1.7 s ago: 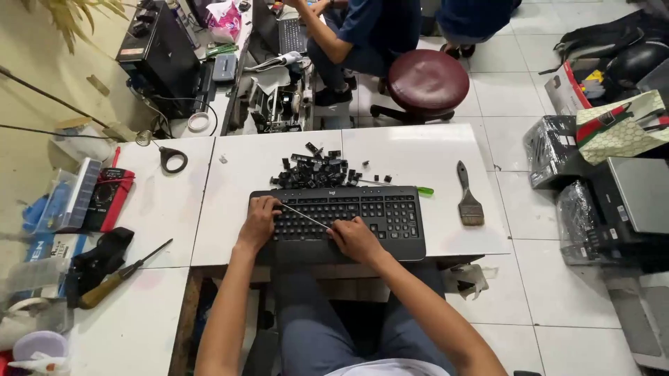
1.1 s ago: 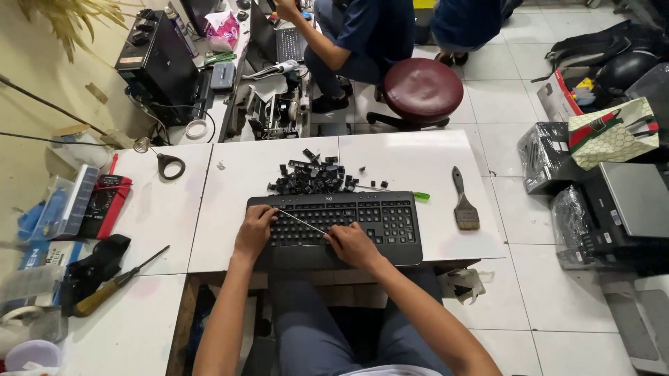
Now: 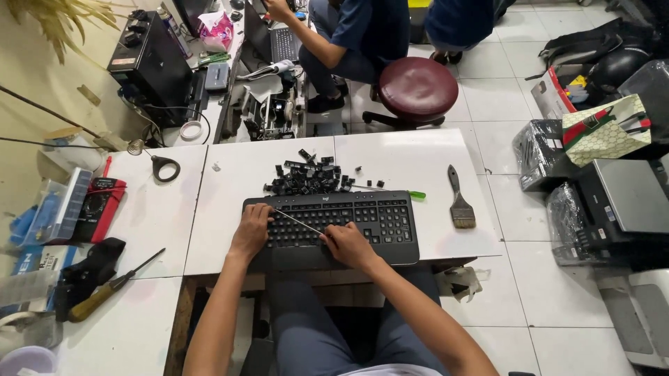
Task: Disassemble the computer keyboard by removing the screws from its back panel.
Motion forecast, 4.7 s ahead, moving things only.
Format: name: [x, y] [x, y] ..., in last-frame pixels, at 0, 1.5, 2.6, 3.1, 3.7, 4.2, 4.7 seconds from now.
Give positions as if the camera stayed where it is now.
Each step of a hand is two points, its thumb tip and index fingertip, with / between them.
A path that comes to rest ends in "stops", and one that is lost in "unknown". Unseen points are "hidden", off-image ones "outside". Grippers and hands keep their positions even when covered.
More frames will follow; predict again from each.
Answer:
flathead screwdriver with long metal shaft: [306, 227] [302, 238] [295, 242] [298, 242] [305, 243] [292, 245] [289, 245]
left hand: [274, 216]/[273, 211] [267, 218]/[274, 207] [272, 216]/[276, 206] [273, 216]/[277, 207] [267, 186]/[266, 182] [264, 222]/[267, 211] [264, 222]/[268, 214]
right hand: [322, 237]/[327, 238] [317, 252]/[311, 244] [307, 259]/[302, 251] [309, 261]/[304, 253] [316, 260]/[311, 253] [304, 261]/[298, 253] [304, 264]/[299, 255]

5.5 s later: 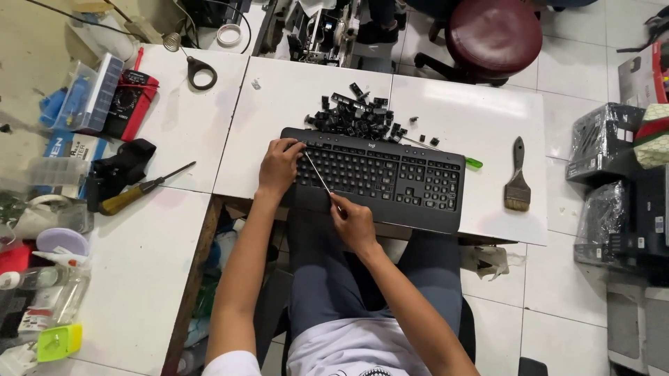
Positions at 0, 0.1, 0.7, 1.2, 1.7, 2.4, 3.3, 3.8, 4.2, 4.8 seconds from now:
right hand: [333, 205]/[329, 195] [333, 205]/[330, 196] [329, 206]/[326, 198] [328, 205]/[324, 196] [328, 206]/[325, 198] [326, 205]/[322, 193] [323, 202]/[322, 195] [316, 201]/[315, 195] [316, 202]/[315, 195] [314, 206]/[313, 193]

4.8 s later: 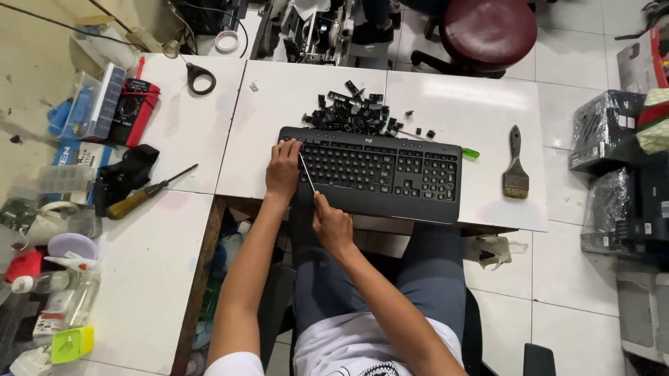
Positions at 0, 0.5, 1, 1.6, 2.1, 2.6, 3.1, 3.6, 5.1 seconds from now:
flathead screwdriver with long metal shaft: [311, 185] [319, 183] [314, 191] [316, 185] [317, 187] [340, 193] [323, 190] [314, 189] [317, 186]
left hand: [291, 153]/[300, 143] [293, 154]/[301, 146] [291, 155]/[300, 145] [287, 159]/[300, 145] [291, 157]/[302, 149] [330, 130]/[326, 122] [287, 152]/[292, 144] [291, 160]/[296, 152] [282, 166]/[290, 157]
right hand: [316, 210]/[314, 197] [325, 204]/[322, 195] [320, 209]/[320, 205] [324, 208]/[322, 199] [324, 210]/[321, 200] [344, 214]/[343, 208] [332, 208]/[329, 202] [325, 210]/[320, 201] [328, 203]/[325, 196]

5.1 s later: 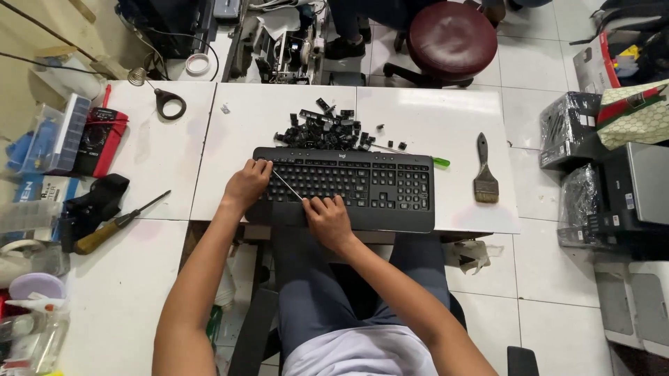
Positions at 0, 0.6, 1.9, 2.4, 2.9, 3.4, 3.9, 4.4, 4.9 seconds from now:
left hand: [260, 176]/[267, 167] [258, 176]/[267, 166] [266, 175]/[269, 163] [263, 174]/[270, 162] [265, 168]/[273, 160] [266, 167]/[274, 157] [264, 166]/[273, 155] [264, 164]/[272, 153] [286, 140]/[289, 134]
right hand: [307, 209]/[303, 202] [305, 207]/[303, 203] [309, 216]/[301, 195] [307, 218]/[299, 198] [302, 219]/[297, 200] [301, 222]/[297, 199] [295, 220]/[291, 197] [295, 218]/[291, 195] [307, 224]/[302, 202]

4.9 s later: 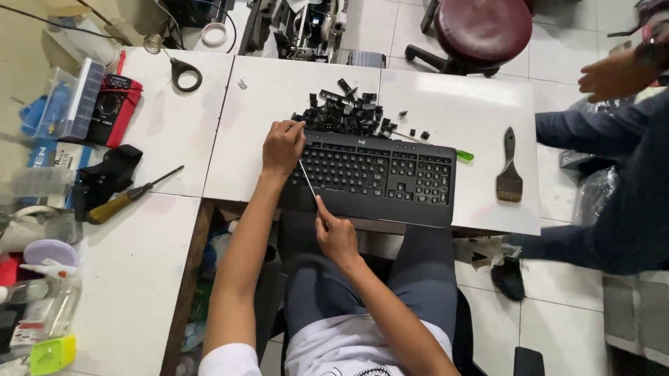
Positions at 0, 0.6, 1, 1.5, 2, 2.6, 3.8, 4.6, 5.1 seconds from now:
flathead screwdriver with long metal shaft: [311, 189] [306, 190] [297, 195] stops
left hand: [301, 130]/[305, 124] [279, 137]/[282, 128] [272, 170]/[275, 154] [271, 162]/[286, 154] [278, 161]/[284, 153] [273, 159]/[282, 153] stops
right hand: [318, 220]/[314, 198] [315, 220]/[308, 198] [310, 223]/[303, 202] [305, 225]/[299, 198] [308, 223]/[301, 200] [311, 217]/[302, 195] [309, 213]/[308, 205] [305, 213]/[303, 204] [304, 213]/[301, 204]

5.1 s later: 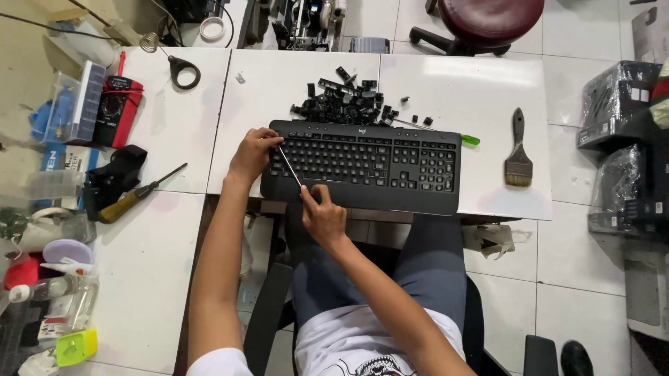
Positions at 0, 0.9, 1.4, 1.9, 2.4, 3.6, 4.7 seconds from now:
flathead screwdriver with long metal shaft: [296, 179] [387, 183] [407, 176] [390, 194] [355, 167] [358, 161] [356, 168]
left hand: [271, 145]/[282, 142] [334, 110]/[331, 97] [383, 161]/[375, 136] [317, 155]/[309, 137] [320, 156]/[317, 135] [319, 154]/[318, 135] [320, 147]/[321, 142]
right hand: [304, 198]/[300, 189] [394, 209]/[394, 199] [414, 196]/[416, 188] [403, 216]/[400, 206] [370, 184]/[365, 177] [373, 175]/[370, 173] [372, 180]/[365, 176]

